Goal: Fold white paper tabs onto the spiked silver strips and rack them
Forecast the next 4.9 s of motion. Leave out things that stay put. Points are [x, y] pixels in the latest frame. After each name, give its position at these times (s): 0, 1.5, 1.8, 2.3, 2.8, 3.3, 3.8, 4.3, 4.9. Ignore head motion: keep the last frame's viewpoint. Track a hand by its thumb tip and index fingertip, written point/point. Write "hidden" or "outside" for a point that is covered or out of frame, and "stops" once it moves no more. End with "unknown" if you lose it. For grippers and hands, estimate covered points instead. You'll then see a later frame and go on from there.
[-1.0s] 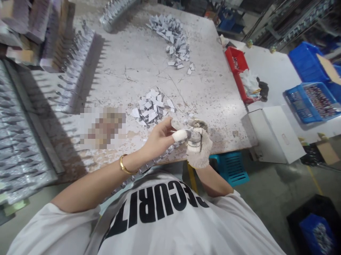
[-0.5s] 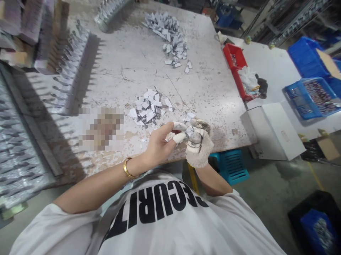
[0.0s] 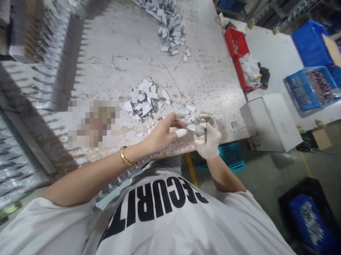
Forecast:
spiked silver strip: [145, 161] [148, 158] [153, 153] [155, 151] [156, 150] [149, 156] [147, 158] [146, 158] [153, 163]
left hand: [189, 133]/[177, 129] [161, 124]/[165, 119] [166, 122]/[168, 121] [193, 116]/[187, 115] [192, 121]/[186, 129] [178, 130]/[171, 131] [173, 135]/[170, 136] [168, 135]/[167, 136] [169, 143]/[167, 141]
right hand: [196, 128]/[194, 128] [187, 129]/[186, 126] [199, 124]/[197, 121] [199, 116]/[196, 117] unknown

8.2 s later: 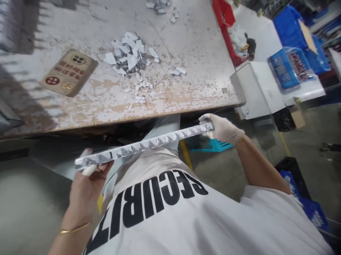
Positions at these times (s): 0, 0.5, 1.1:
spiked silver strip: [147, 145] [152, 109] [163, 101]
left hand: [103, 159]/[92, 155] [109, 129]/[94, 127] [122, 131]/[111, 132]
right hand: [205, 133]/[200, 121] [202, 97]/[196, 87] [203, 82]/[197, 73]

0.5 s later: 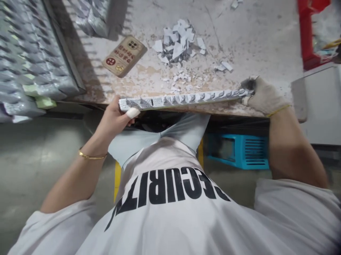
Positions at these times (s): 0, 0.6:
spiked silver strip: [184, 100] [196, 94]
left hand: [141, 110]/[130, 105] [150, 115]/[141, 113]
right hand: [244, 99]/[241, 85] [251, 80]/[247, 68]

